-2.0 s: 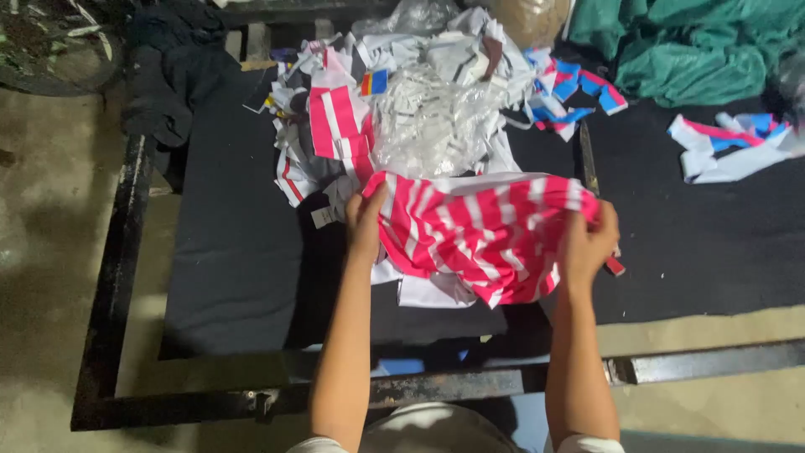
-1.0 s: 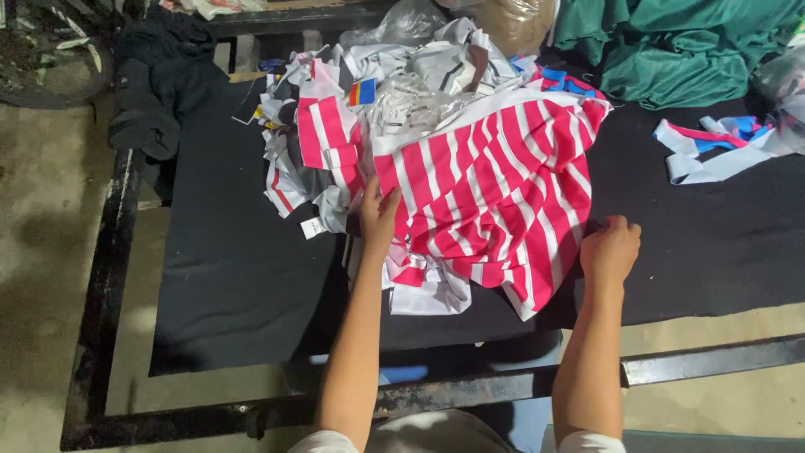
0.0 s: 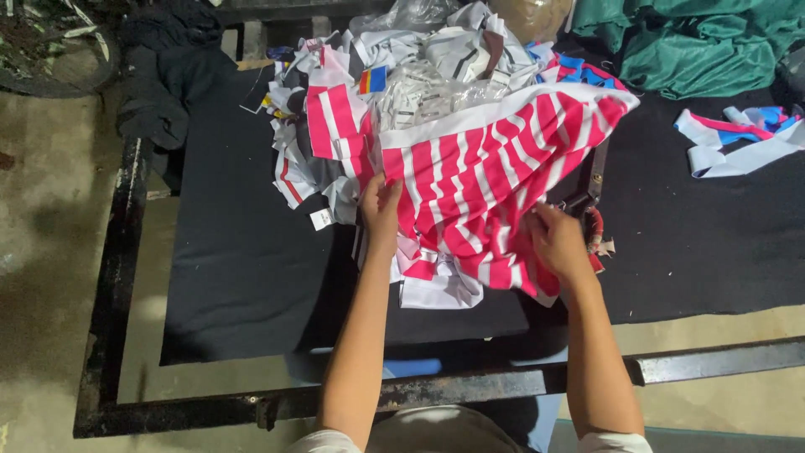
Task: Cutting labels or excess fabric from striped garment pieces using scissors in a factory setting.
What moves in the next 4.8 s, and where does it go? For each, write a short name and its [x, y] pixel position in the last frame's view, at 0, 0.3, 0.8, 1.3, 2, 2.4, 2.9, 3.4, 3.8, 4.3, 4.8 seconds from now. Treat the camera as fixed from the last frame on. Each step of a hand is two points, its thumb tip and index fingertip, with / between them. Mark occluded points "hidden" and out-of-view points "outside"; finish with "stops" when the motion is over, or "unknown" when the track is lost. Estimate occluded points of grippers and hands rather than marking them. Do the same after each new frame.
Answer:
large tailor's scissors: [594, 201] [591, 194] [587, 200] [597, 203] [645, 180] [671, 211] [559, 211] [437, 290] [444, 315] [416, 311] [384, 299]
left hand: [401, 182]/[392, 173] [398, 179]/[387, 170] [403, 183]/[382, 183] [401, 181]/[406, 186] [397, 181]/[402, 180] [398, 179]/[404, 180] [390, 179]/[396, 175] [383, 182]/[387, 176] [369, 178]/[371, 173] [368, 176]/[367, 179] [389, 182]/[369, 175]
right hand: [529, 220]/[529, 219] [571, 218]/[584, 213] [558, 223]/[590, 220] [602, 217]/[596, 213] [614, 210]/[618, 208] [636, 203]/[694, 198] [584, 241]/[582, 235] [491, 341]/[475, 332] [496, 382]/[476, 361] [468, 355]/[460, 366] [453, 338]/[444, 346]

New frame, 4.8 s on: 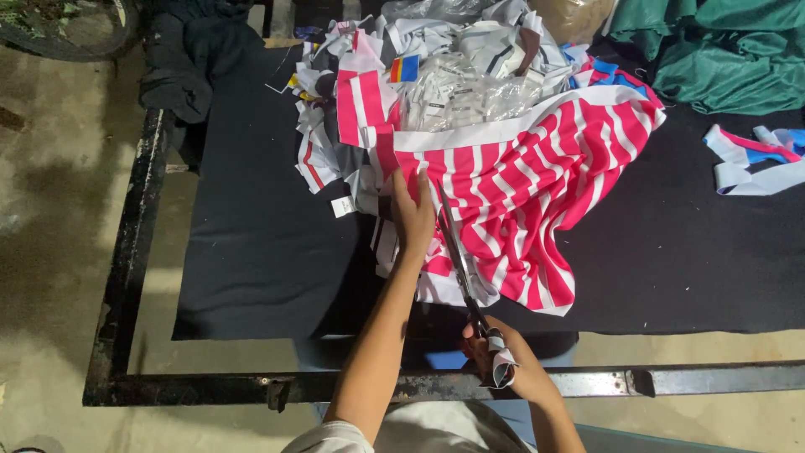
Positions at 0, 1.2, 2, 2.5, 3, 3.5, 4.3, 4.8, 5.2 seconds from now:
large tailor's scissors: [470, 299] [469, 276] stops
left hand: [421, 175]/[399, 166] [429, 176]/[424, 157] [431, 180]/[423, 159] [424, 179]/[413, 157] [413, 174]/[419, 172] [411, 176]/[409, 164] stops
right hand: [480, 338]/[467, 344] [478, 320]/[469, 325] [474, 319]/[466, 324] [467, 319]/[462, 329] [463, 318]/[458, 325] [468, 316]/[466, 329] [467, 316]/[467, 329] [463, 315]/[464, 332] [463, 316]/[467, 337]

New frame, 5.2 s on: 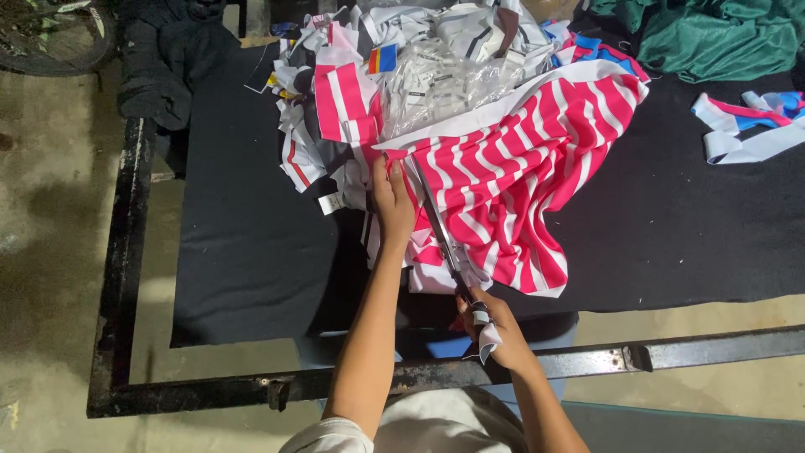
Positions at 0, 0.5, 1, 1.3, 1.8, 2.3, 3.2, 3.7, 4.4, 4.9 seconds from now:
left hand: [395, 168]/[398, 156] [395, 168]/[396, 154] [396, 169]/[397, 155] [395, 170]/[394, 157] [400, 167]/[393, 152] [392, 164]/[389, 156] [378, 168]/[384, 166] [381, 168]/[386, 165] [376, 168]/[383, 170] [374, 170]/[384, 175]

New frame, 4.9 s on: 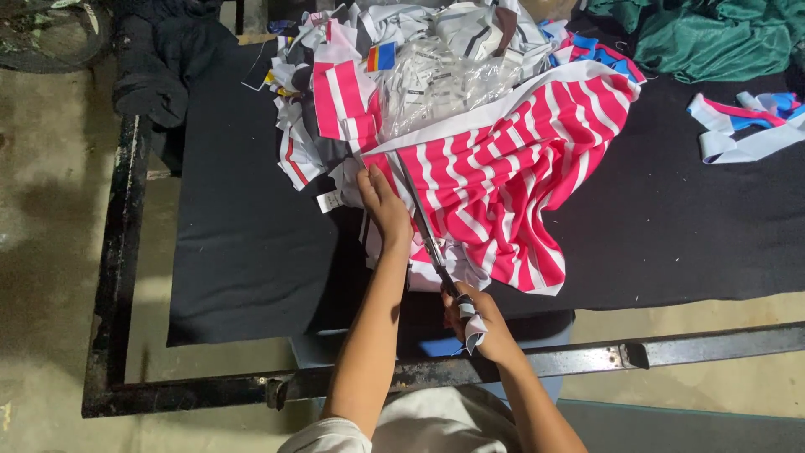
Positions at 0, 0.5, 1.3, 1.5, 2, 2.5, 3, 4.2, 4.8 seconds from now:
pink and white striped fabric: [501, 172] [500, 172] [498, 173] [500, 174] [506, 181] [506, 181] [485, 190] [520, 203] [506, 206]
large tailor's scissors: [439, 262] [438, 262] [502, 302] [570, 269] [621, 181] [636, 184] [587, 162] [679, 231] [679, 231]
left hand: [372, 167]/[381, 173] [372, 169]/[380, 172] [359, 168]/[367, 167] [362, 170]/[363, 165] [395, 167]/[387, 166] [373, 160]/[359, 166] [373, 160]/[358, 160] [503, 201]/[500, 165] [434, 140]/[420, 131]
right hand: [439, 297]/[449, 323] [440, 297]/[452, 322] [525, 351]/[529, 358] [564, 299]/[569, 298] [603, 208]/[616, 214] [606, 217]/[621, 216] [566, 204]/[583, 186] [495, 219]/[486, 142] [584, 151]/[593, 129]

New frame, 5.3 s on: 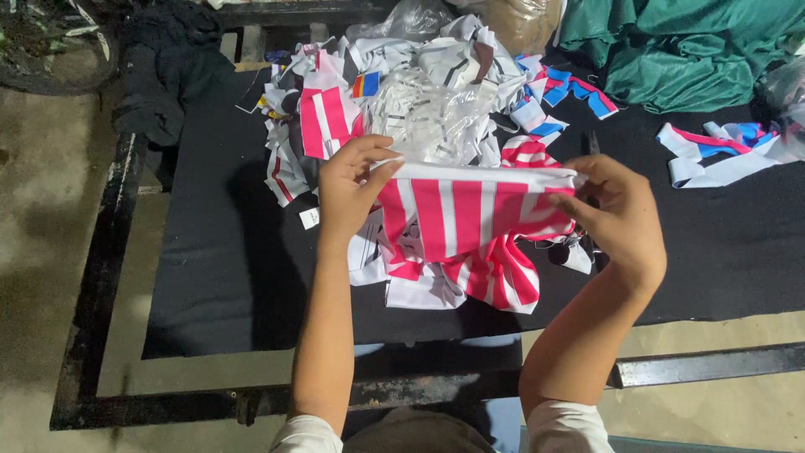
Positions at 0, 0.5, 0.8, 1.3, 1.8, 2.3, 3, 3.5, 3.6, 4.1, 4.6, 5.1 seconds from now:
pink and white striped fabric: [475, 220] [475, 207] [512, 220] [476, 189] [476, 194] [468, 189] [468, 188] stops
large tailor's scissors: [596, 201] [596, 201] [596, 201] [596, 201] [599, 202] [593, 201] [584, 172] [474, 215] [454, 242] [443, 246] [440, 250] [419, 239]
left hand: [400, 163]/[391, 144] [356, 142]/[353, 144] [396, 172]/[393, 164] [390, 155]/[373, 135] [391, 184]/[377, 182] [375, 171]/[374, 178] [376, 172]/[374, 166] [383, 170]/[375, 161] [380, 171]/[374, 164] [367, 165]/[363, 159] stops
right hand: [550, 196]/[561, 173] [631, 157]/[616, 154] [768, 207]/[740, 219] [554, 120]/[581, 73] [596, 242]/[612, 238] [604, 237]/[593, 232] [573, 205]/[594, 198] [485, 261]/[479, 245] [472, 276]/[464, 256] [503, 292]/[465, 263] [485, 297]/[459, 275] [434, 297]/[423, 282]

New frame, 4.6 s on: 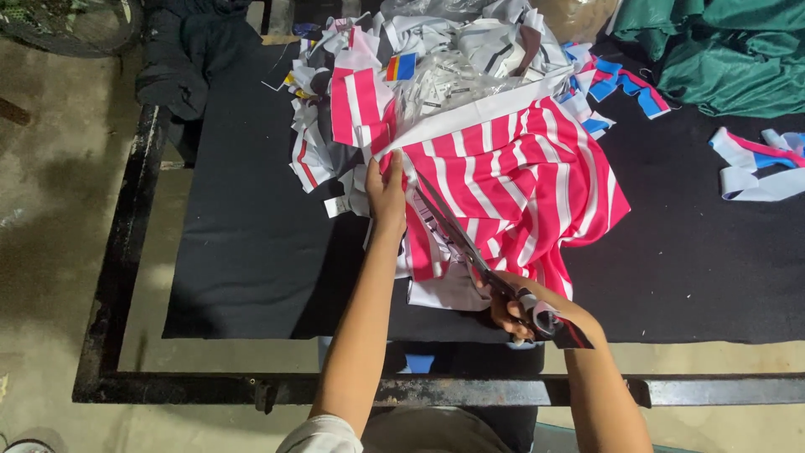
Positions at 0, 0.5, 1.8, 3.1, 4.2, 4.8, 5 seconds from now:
pink and white striped fabric: [509, 186] [512, 189] [518, 191] [517, 191] [518, 190] [528, 195] [533, 196]
large tailor's scissors: [479, 264] [458, 251] [456, 240] [454, 242] [455, 243] [463, 242] [469, 235]
left hand: [397, 156]/[391, 150] [401, 157]/[396, 152] [410, 165]/[404, 156] [407, 166]/[399, 156] [406, 164]/[396, 157] [417, 163]/[412, 152] [434, 165]/[432, 153]
right hand: [515, 308]/[486, 280] [463, 307]/[450, 288] [457, 285]/[451, 276] [455, 288]/[453, 296] [459, 269]/[459, 281] [461, 270]/[460, 278] [465, 267]/[463, 274]

